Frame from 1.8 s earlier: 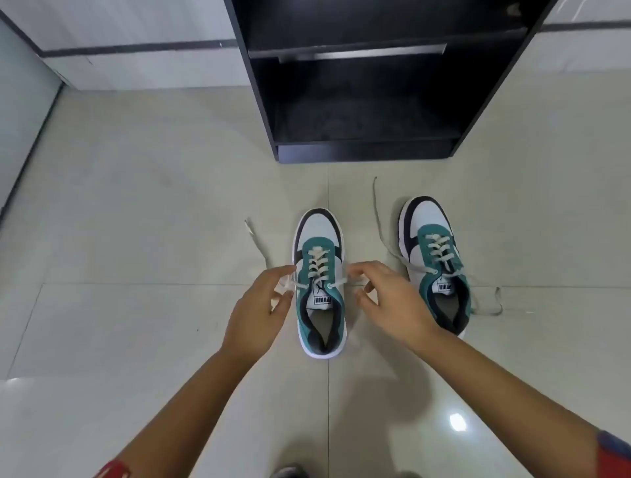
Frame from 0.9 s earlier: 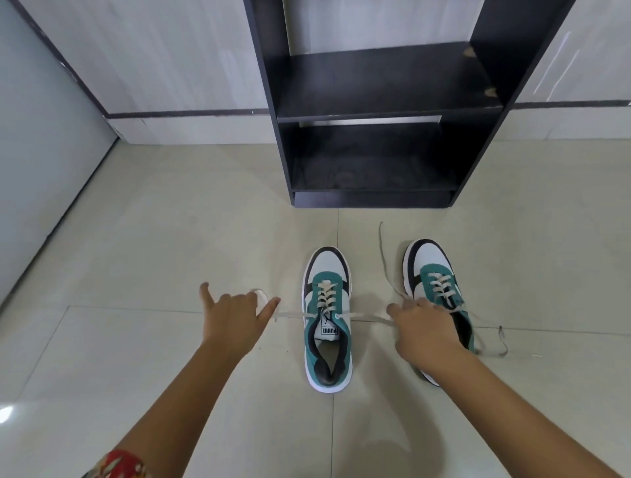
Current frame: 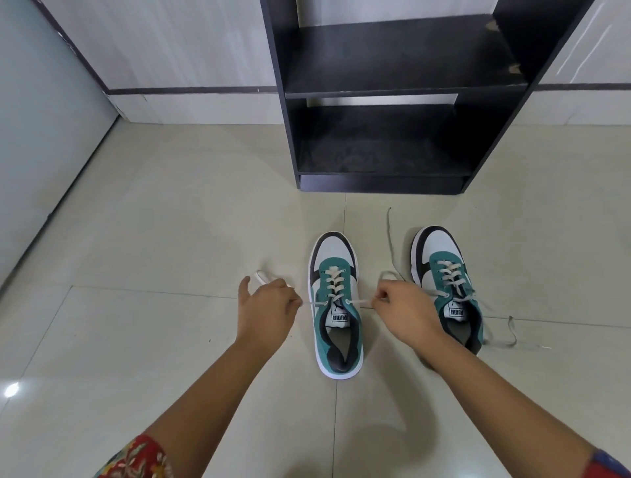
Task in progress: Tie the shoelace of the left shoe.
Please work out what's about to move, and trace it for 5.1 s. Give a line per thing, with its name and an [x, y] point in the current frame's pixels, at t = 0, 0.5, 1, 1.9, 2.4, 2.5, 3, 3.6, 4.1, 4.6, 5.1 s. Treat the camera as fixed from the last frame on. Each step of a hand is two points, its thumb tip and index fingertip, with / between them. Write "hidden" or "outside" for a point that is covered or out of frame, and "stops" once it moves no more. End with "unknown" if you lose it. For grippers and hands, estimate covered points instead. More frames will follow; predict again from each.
teal and white sneaker: [336, 305] [335, 307] [335, 308] [336, 312] [335, 317] [335, 317] [335, 317] [336, 315] [338, 318] [337, 320] [336, 313]
left hand: [293, 292]/[298, 300] [293, 303]/[294, 301] [321, 294]/[326, 296] [337, 272]/[349, 271] [307, 236]/[303, 260] [291, 236]/[272, 259] [338, 273]/[348, 246] [329, 284]/[331, 287] [316, 276]/[330, 278] [320, 275]/[326, 275] [280, 315]/[279, 301]
right hand: [378, 296]/[378, 304] [374, 306]/[377, 311] [347, 298]/[348, 304] [330, 281]/[327, 296] [344, 260]/[334, 260] [345, 258]/[338, 264] [349, 255]/[347, 270] [333, 301]/[338, 293] [426, 227]/[447, 260] [375, 280]/[369, 296] [384, 315]/[384, 300]

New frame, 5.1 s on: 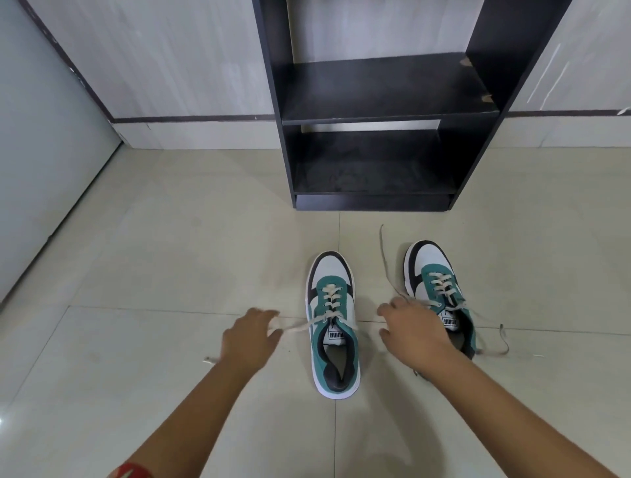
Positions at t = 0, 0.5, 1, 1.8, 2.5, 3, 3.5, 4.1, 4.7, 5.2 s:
left hand: [279, 328]/[278, 314] [311, 315]/[313, 314] [297, 328]/[307, 325] [303, 291]/[325, 305] [327, 295]/[331, 298] [331, 300]/[331, 301] [327, 302]/[323, 302] [326, 302]/[317, 299] [288, 302]/[290, 301] [283, 308]/[286, 307]
right hand: [380, 325]/[380, 311] [351, 317]/[357, 323] [363, 325]/[361, 334] [353, 303]/[344, 316] [344, 296]/[355, 289] [336, 309]/[333, 299] [337, 294]/[333, 300] [344, 287]/[343, 312] [375, 316]/[370, 325] [385, 326]/[382, 335]

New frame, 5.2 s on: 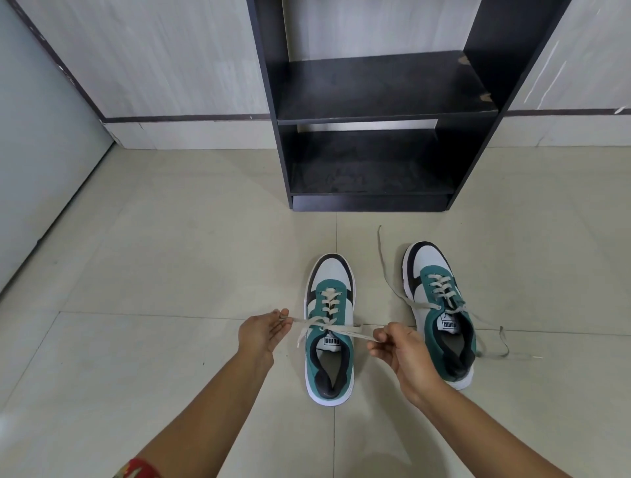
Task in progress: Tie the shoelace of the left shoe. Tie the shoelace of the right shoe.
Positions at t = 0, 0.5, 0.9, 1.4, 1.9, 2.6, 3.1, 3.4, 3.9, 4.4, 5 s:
teal and white sneaker: [329, 329] [335, 333] [339, 335] [299, 323] [311, 313] stops
teal and white sneaker: [439, 313] [439, 313] [439, 313] [439, 313] [439, 316] [404, 339] stops
left hand: [280, 312]/[284, 312] [293, 307]/[276, 301] [337, 348]/[319, 302] [278, 327]/[282, 290] [378, 342]/[388, 336] [392, 334]/[388, 331] [373, 321]/[374, 309] [394, 330]/[392, 329] [386, 324]/[384, 328] [353, 333]/[350, 339] [392, 337]/[388, 324]
right hand: [384, 331]/[382, 341] [387, 320]/[382, 337] [371, 358]/[367, 350] [380, 351]/[371, 346] [462, 339]/[466, 326] [421, 351]/[432, 353] [458, 356]/[460, 329] [422, 339]/[426, 342] [433, 333]/[437, 338] [450, 347]/[459, 352] [427, 340]/[426, 348]

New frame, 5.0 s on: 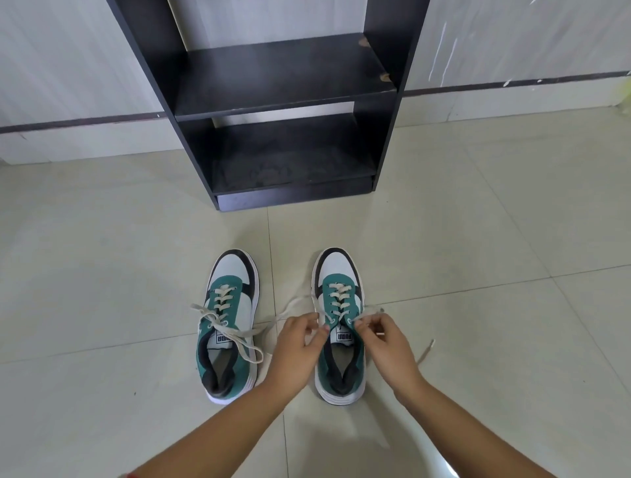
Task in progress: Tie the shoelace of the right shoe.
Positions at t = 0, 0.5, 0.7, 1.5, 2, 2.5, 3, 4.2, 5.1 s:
left hand: [326, 325]/[322, 312] [313, 279]/[327, 290] [305, 228]/[323, 238] [328, 304]/[334, 305] [333, 294]/[331, 303] [322, 296]/[326, 320] [313, 283]/[294, 307] [315, 325]/[321, 309] [315, 319]/[312, 324]
right hand: [358, 321]/[359, 328] [362, 287]/[350, 294] [369, 242]/[354, 247] [359, 311]/[359, 317] [354, 316]/[344, 322] [334, 327]/[331, 302] [372, 270]/[379, 298] [360, 334]/[364, 325] [363, 325]/[373, 334]

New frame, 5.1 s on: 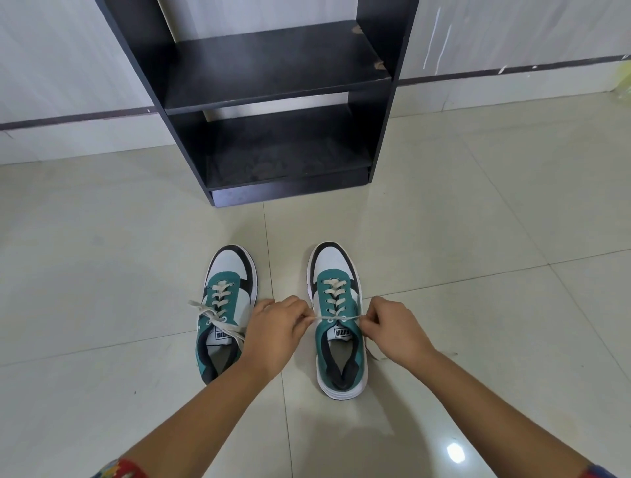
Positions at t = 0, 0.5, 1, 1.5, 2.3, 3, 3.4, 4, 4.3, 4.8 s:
left hand: [314, 313]/[311, 317] [296, 288]/[314, 301] [319, 284]/[335, 290] [334, 295]/[343, 297] [324, 309]/[334, 303] [335, 310]/[322, 305] [311, 300]/[307, 301] [290, 306]/[288, 307] [285, 310]/[283, 310] [295, 322]/[290, 322]
right hand: [363, 317]/[373, 326] [363, 293]/[347, 308] [351, 293]/[335, 286] [342, 303]/[344, 299] [343, 290]/[334, 298] [340, 316]/[354, 320] [375, 310]/[375, 316] [389, 308]/[397, 313] [395, 315]/[406, 318] [384, 316]/[389, 314]

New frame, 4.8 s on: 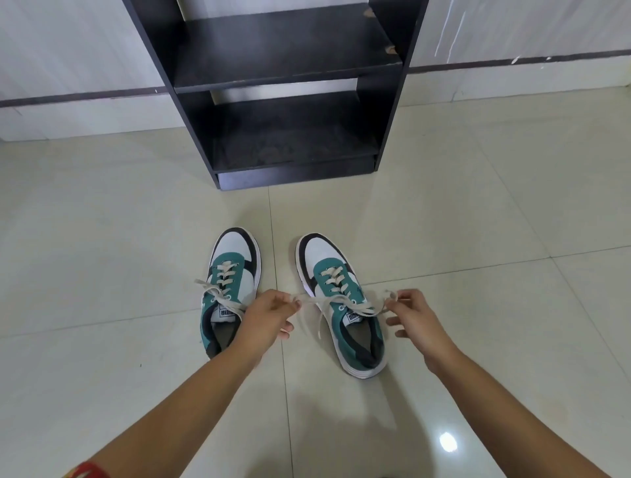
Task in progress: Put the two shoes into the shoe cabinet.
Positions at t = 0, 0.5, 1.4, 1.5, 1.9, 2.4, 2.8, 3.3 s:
teal and white sneaker: [230, 296] [227, 302] [239, 287] [229, 262] outside outside outside outside
teal and white sneaker: [341, 305] [340, 305] [301, 274] [300, 248] outside outside outside outside
left hand: [297, 302]/[293, 302] [248, 356]/[222, 320] [263, 351]/[248, 341] [255, 343]/[234, 336] outside outside outside outside
right hand: [385, 299]/[390, 298] [376, 361]/[366, 336] [315, 329]/[323, 320] [320, 329]/[328, 316] outside outside outside outside

